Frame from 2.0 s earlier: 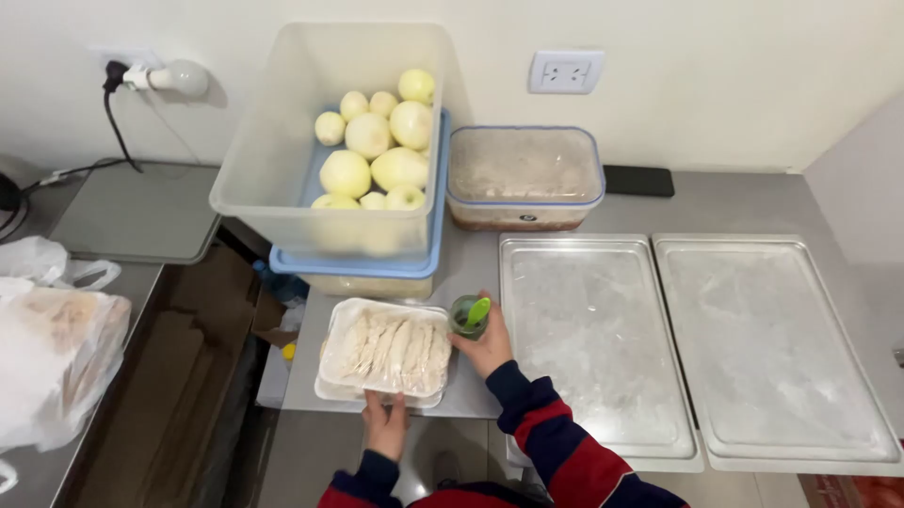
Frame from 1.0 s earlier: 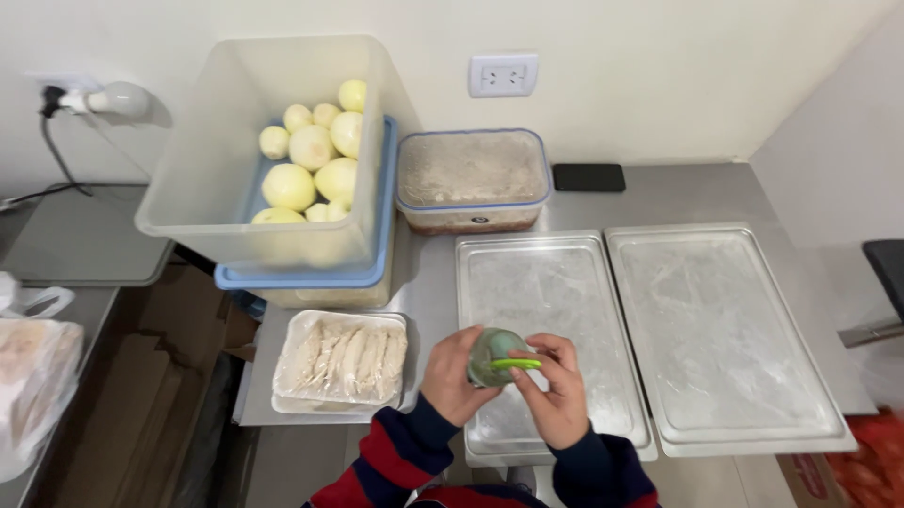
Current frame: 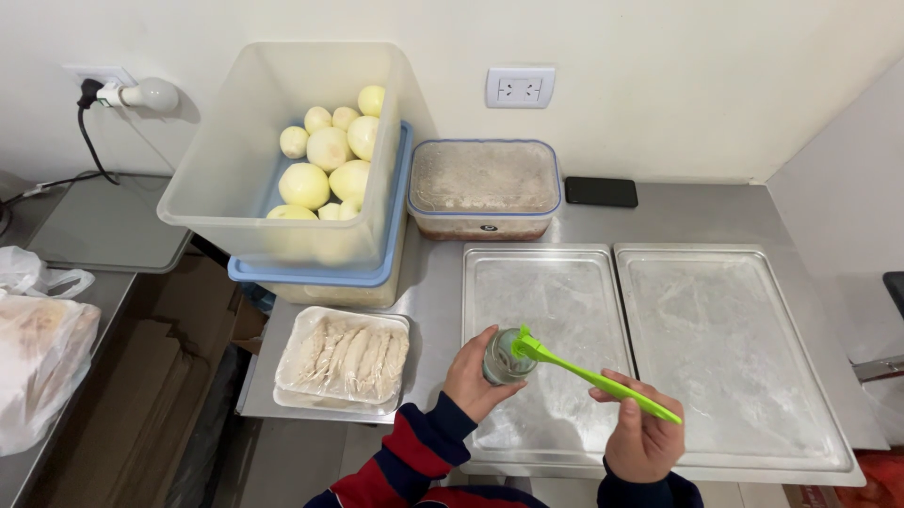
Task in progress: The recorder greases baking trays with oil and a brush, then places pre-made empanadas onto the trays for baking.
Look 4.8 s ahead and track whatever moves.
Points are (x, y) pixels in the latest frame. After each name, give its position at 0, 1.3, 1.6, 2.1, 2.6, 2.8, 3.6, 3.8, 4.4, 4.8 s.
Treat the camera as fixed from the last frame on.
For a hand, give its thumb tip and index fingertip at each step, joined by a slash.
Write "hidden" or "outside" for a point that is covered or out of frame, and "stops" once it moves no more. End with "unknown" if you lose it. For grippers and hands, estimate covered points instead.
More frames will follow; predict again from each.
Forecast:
small glass oil jar: (507, 357) (509, 352) (508, 352) (508, 349) (506, 351) (506, 352) (440, 322) stops
green silicone brush: (593, 378) (573, 365) (582, 366) (576, 364) (574, 364) (577, 363) (556, 359) (536, 372) (510, 407) (524, 412)
left hand: (521, 384)/(494, 325) (527, 378)/(495, 324) (528, 376)/(493, 323) (527, 377)/(492, 324) (526, 374)/(490, 323) (526, 375)/(490, 323) (464, 335)/(422, 306) (459, 331)/(412, 305) (464, 466)/(466, 453) (462, 456)/(467, 446)
right hand: (632, 400)/(637, 386) (603, 385)/(605, 369) (615, 389)/(617, 375) (606, 383)/(607, 369) (607, 386)/(609, 372) (608, 384)/(610, 369) (581, 358)/(583, 356) (556, 369)/(547, 360) (521, 396)/(518, 395) (530, 405)/(530, 404)

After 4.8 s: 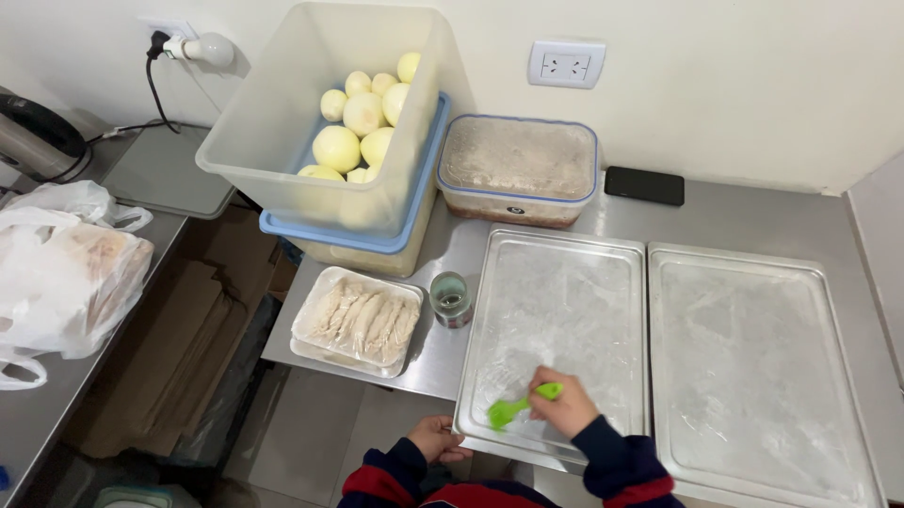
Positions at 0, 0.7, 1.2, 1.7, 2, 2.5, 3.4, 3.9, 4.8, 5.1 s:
green silicone brush: (524, 402) (554, 385) (600, 420) (649, 400) (658, 348) (638, 286) (621, 258) (593, 308) (567, 319) (588, 245)
left hand: (463, 435)/(469, 426) (463, 431)/(471, 417) (460, 430)/(463, 407) stops
right hand: (531, 396)/(532, 396) (564, 387)/(564, 384) (602, 411)/(604, 411) (653, 385)/(654, 386) (667, 338)/(667, 340) (643, 291)/(635, 281) (629, 251)/(622, 250) (603, 302)/(593, 299) (580, 309)/(571, 308) (597, 236)/(590, 236)

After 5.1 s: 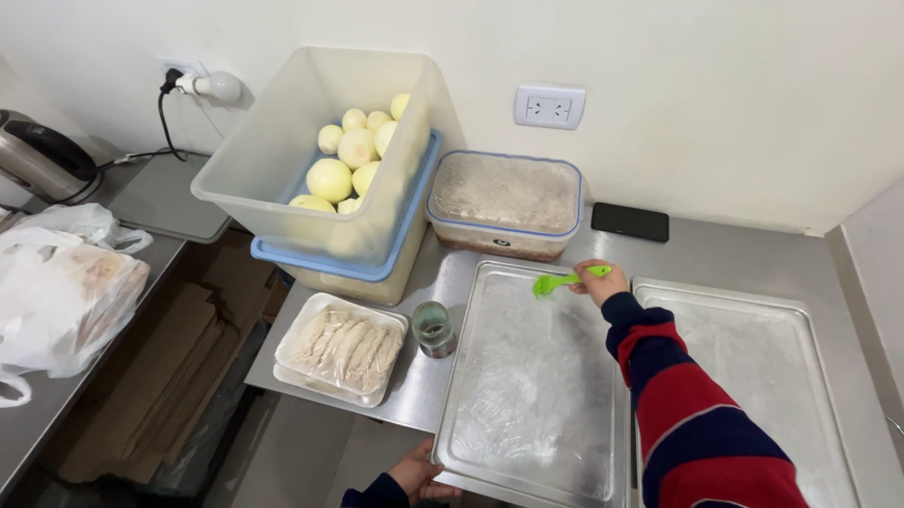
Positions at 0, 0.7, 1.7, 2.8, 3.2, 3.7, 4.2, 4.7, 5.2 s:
green silicone brush: (571, 278) (538, 324) (523, 293) (509, 300) (480, 406) (518, 461) (616, 432) (619, 312) (611, 298)
metal baking tray: (542, 377) (539, 372) (531, 378) (530, 377) (530, 384) (529, 379) (527, 380) (524, 386) (538, 386)
left hand: (442, 465)/(448, 437) (439, 462)/(445, 436) (441, 471)/(455, 441) (439, 473)/(451, 441) (438, 472)/(452, 442) (435, 470)/(449, 441) (431, 464)/(443, 439) (427, 471)/(439, 444) (427, 426)/(412, 410)
right hand: (579, 269)/(573, 269) (552, 319)/(542, 315) (530, 288)/(525, 287) (520, 291)/(516, 289) (495, 403)/(488, 400) (529, 455)/(521, 450) (628, 428)/(621, 424) (627, 300)/(623, 302) (629, 293)/(625, 291)

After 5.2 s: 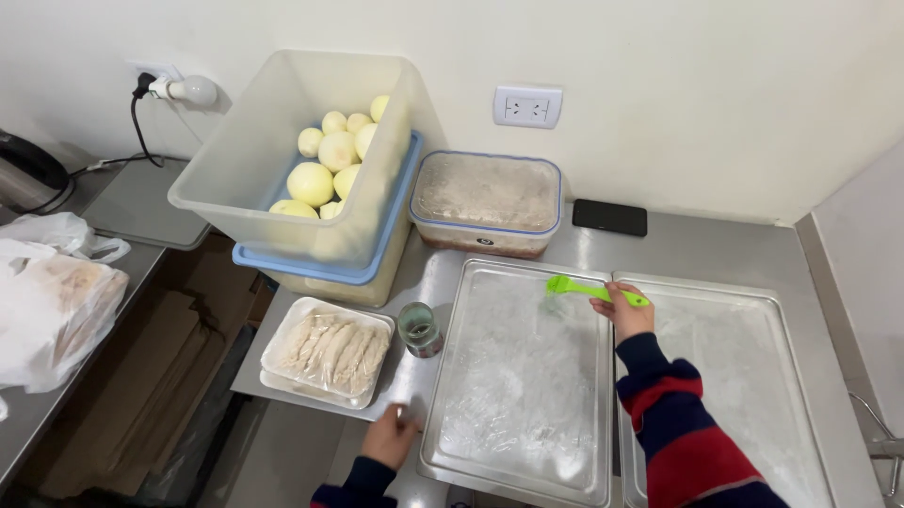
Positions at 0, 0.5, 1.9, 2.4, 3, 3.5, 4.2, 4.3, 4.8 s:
small glass oil jar: (420, 330) (421, 324) (569, 388) (565, 385) (565, 386) (566, 387) stops
green silicone brush: (595, 291) (601, 351) (624, 404) (651, 414) (656, 416) (655, 417) (647, 424) stops
left hand: (419, 421)/(404, 406) (448, 333)/(398, 311) (572, 419)/(553, 358) (582, 415)/(548, 354) stops
right hand: (611, 285)/(607, 283) (633, 355)/(619, 346) (632, 416)/(634, 400) (674, 437)/(684, 424) (679, 441)/(692, 429) (677, 440)/(690, 428) (669, 447)/(680, 434) stops

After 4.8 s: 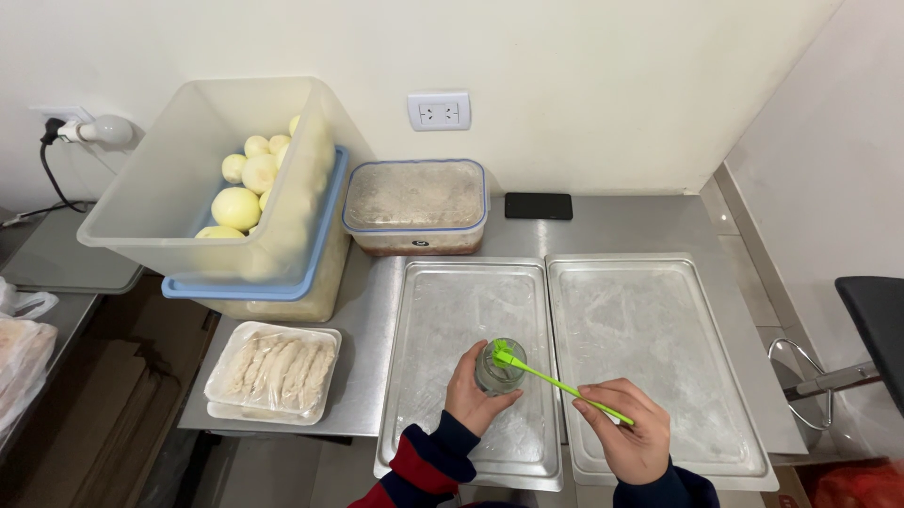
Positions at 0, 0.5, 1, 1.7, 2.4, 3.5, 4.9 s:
small glass oil jar: (499, 367) (499, 368) (519, 357) (369, 303) (358, 307) stops
green silicone brush: (561, 385) (562, 385) (611, 374) (644, 375) (634, 375) (627, 407) (712, 407)
left hand: (517, 394)/(483, 342) (518, 394)/(485, 342) (536, 383)/(504, 331) (396, 306)/(351, 289) (386, 310)/(338, 300) (581, 474)/(583, 462) (573, 467)/(574, 455)
right hand: (580, 403)/(584, 390) (581, 402)/(584, 389) (638, 388)/(644, 379) (668, 375)/(671, 374) (657, 373)/(659, 371) (636, 392)/(626, 388) (716, 402)/(704, 385)

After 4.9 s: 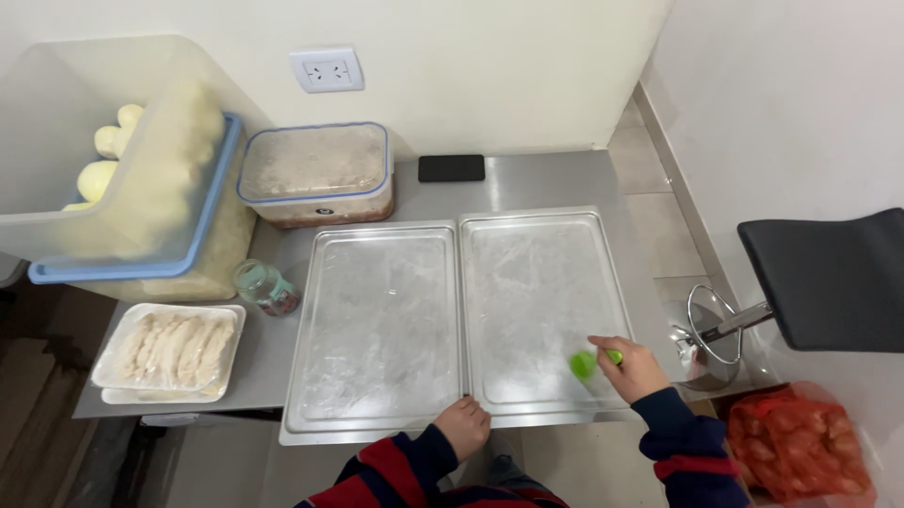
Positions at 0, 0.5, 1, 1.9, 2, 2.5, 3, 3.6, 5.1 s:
green silicone brush: (596, 361) (628, 362) (616, 254) (609, 311) (599, 267) (586, 296) (579, 264) (608, 213) (521, 262)
right hand: (598, 357)/(590, 341) (640, 352)/(624, 343) (621, 242)/(613, 236) (616, 304)/(599, 302) (604, 259)/(591, 258) (588, 292)/(576, 289) (582, 254)/(572, 255) (611, 197)/(607, 198) (531, 273)/(521, 269)

